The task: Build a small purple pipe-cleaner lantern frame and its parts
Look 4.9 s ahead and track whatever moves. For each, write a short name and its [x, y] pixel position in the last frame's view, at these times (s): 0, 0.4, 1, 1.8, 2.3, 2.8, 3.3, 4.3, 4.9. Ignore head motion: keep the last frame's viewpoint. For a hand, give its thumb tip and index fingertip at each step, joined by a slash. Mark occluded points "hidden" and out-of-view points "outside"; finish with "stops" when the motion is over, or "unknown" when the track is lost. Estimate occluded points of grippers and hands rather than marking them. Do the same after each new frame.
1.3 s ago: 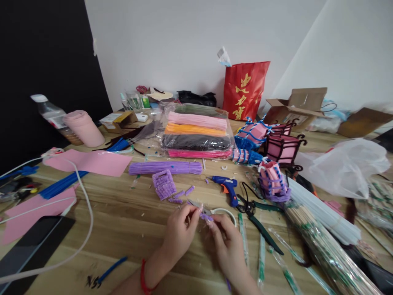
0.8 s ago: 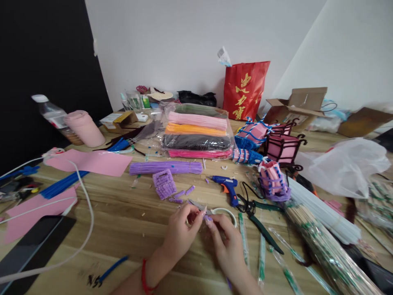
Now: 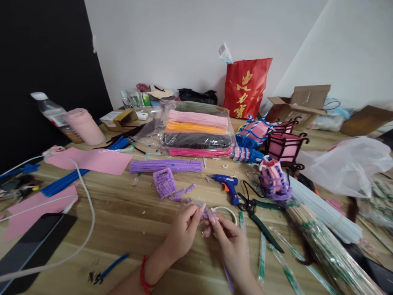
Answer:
stick wrapped in purple pipe cleaner: [208, 216] [208, 216] [205, 214] [214, 226] [206, 214] [207, 213] [215, 224] [208, 213] [211, 217]
left hand: [201, 210]/[199, 224] [203, 212]/[202, 227] [202, 207]/[199, 225] [209, 221]/[207, 239] [201, 209]/[202, 219] [202, 209]/[202, 224] [209, 221]/[207, 234] [201, 210]/[201, 222] [205, 214]/[204, 227]
right hand: [212, 220]/[204, 218] [209, 221]/[205, 237] [208, 220]/[203, 230] [220, 218]/[221, 234] [210, 225]/[211, 238] [211, 220]/[208, 235] [219, 215]/[221, 232] [212, 223]/[213, 241] [213, 215]/[212, 235]

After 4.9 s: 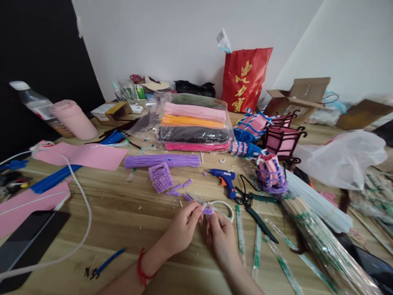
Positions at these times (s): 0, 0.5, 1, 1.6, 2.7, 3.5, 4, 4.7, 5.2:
stick wrapped in purple pipe cleaner: [208, 211] [204, 210] [206, 209] [202, 215] [204, 223] [203, 214] [206, 207] [201, 201] [189, 191]
white-handled scissors: [212, 206] [212, 206] [212, 206] [212, 206] [212, 206] [212, 206] [212, 206] [212, 206] [209, 214]
left hand: [202, 209]/[200, 221] [200, 205]/[200, 221] [197, 201]/[200, 204] [201, 206]/[197, 210] [204, 212]/[206, 216] [202, 205]/[203, 213] [201, 202]/[199, 212] [197, 198]/[195, 202] [185, 189]/[186, 188]
right hand: [210, 210]/[209, 229] [211, 214]/[209, 208] [214, 210]/[213, 214] [202, 221]/[200, 221] [202, 236]/[202, 227] [208, 225]/[205, 221] [221, 207]/[210, 200] [213, 214]/[212, 207] [216, 222]/[218, 214]

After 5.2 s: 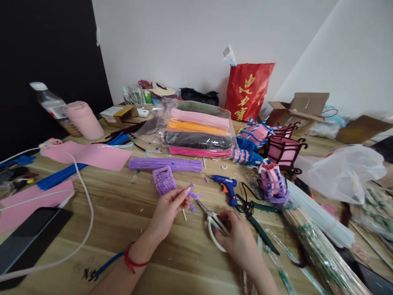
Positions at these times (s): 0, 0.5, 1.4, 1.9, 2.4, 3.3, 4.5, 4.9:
stick wrapped in purple pipe cleaner: [192, 195] [176, 186] [191, 200] [192, 200] [190, 196] [206, 213] [204, 215] [206, 220]
white-handled scissors: [212, 219] [206, 223] [209, 226] [208, 226] [213, 222] [207, 217] stops
left hand: [189, 193]/[190, 192] [174, 184]/[173, 185] [191, 197]/[189, 199] [190, 199]/[189, 196] [188, 195]/[187, 195] [203, 206]/[201, 217] [202, 209]/[199, 222] [204, 213]/[203, 226]
right hand: [218, 229]/[219, 221] [203, 247]/[210, 229] [201, 240]/[210, 232] [199, 238]/[212, 236] [204, 231]/[213, 222] [213, 222]/[209, 220] [211, 229]/[208, 213] [211, 227]/[206, 219]

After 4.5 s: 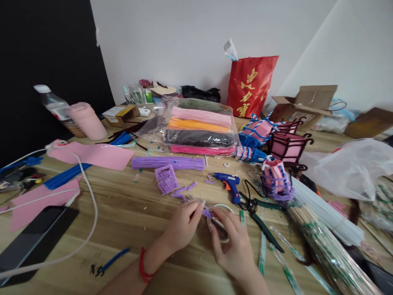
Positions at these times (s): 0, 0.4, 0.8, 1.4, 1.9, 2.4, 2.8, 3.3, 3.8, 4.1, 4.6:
stick wrapped in purple pipe cleaner: [206, 213] [208, 218] [212, 235] [208, 215] [182, 197] hidden hidden hidden hidden hidden hidden
short bare wooden stick: [185, 213] [185, 213] [185, 213] [185, 213] [185, 213] [176, 202] [113, 185] [118, 179] [147, 187] [168, 192] [190, 203]
short purple pipe-cleaner offcut: [209, 182] [209, 182] [209, 182] [209, 182] [209, 182] [209, 182] [209, 182] [209, 182] [206, 187] [203, 190] [202, 207]
left hand: [204, 207]/[201, 220] [207, 211]/[205, 224] [212, 227]/[209, 239] [201, 207]/[200, 218] [184, 213]/[187, 210] [183, 203]/[182, 207] [133, 176]/[132, 180] [138, 175]/[142, 170] [163, 179]/[170, 184] [180, 187]/[185, 195] [197, 196]/[199, 209]
right hand: [213, 227]/[210, 211] [213, 225]/[208, 216] [207, 239]/[210, 247] [217, 222]/[206, 232] [217, 217]/[217, 213] [218, 214]/[217, 210] [186, 237]/[178, 234] [140, 263]/[133, 236] [207, 189]/[204, 188] [202, 196]/[201, 200] [203, 213]/[201, 215]

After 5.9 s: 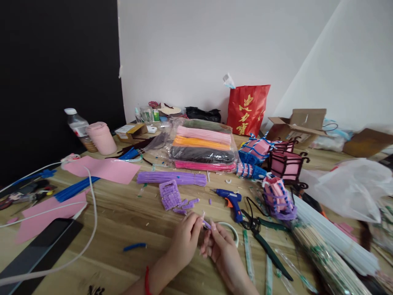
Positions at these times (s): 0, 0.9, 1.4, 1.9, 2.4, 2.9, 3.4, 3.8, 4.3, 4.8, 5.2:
short bare wooden stick: [203, 218] [203, 220] [206, 222] [213, 237] [208, 231] [211, 238] [214, 233] [211, 229] [213, 231] [216, 250] [209, 242]
short purple pipe-cleaner offcut: [207, 225] [206, 227] [208, 232] [209, 233] [211, 234] [213, 242] [213, 240] [213, 239] [213, 237] [213, 254] [208, 246]
left hand: [201, 219]/[203, 230] [206, 218]/[204, 228] [205, 223]/[204, 235] [212, 238]/[206, 253] [207, 232]/[212, 238] [210, 242]/[208, 253] [215, 232]/[211, 242] [210, 234]/[209, 239] [210, 227]/[210, 237] [215, 247]/[206, 265] [208, 230]/[199, 244]
right hand: [212, 225]/[209, 233] [209, 230]/[207, 236] [210, 229]/[213, 245] [212, 229]/[214, 244] [210, 229]/[212, 245] [209, 237]/[214, 246] [212, 227]/[212, 237] [210, 227]/[206, 239] [212, 227]/[213, 242] [211, 244]/[211, 256] [207, 233]/[206, 251]

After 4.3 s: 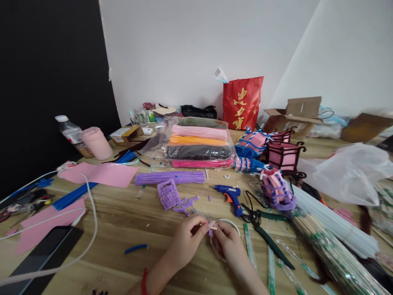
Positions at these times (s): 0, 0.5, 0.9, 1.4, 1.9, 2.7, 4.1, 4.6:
short bare wooden stick: [212, 227] [215, 246] [208, 238] [210, 233] [212, 234] [210, 229] [209, 234] [214, 242]
short purple pipe-cleaner offcut: [211, 233] [212, 250] [207, 243] [212, 235] hidden hidden [208, 236] [208, 242]
left hand: [209, 223]/[209, 233] [214, 243]/[206, 261] [207, 227]/[199, 241] [209, 234]/[206, 239] [209, 236]/[206, 239] [208, 228]/[211, 239] [205, 234]/[205, 243] [208, 235]/[200, 250]
right hand: [210, 223]/[213, 238] [210, 240]/[211, 252] [206, 229]/[206, 247] [210, 224]/[212, 240] [209, 224]/[213, 242] [214, 228]/[209, 233] [212, 231]/[210, 247] [203, 247]/[203, 258]

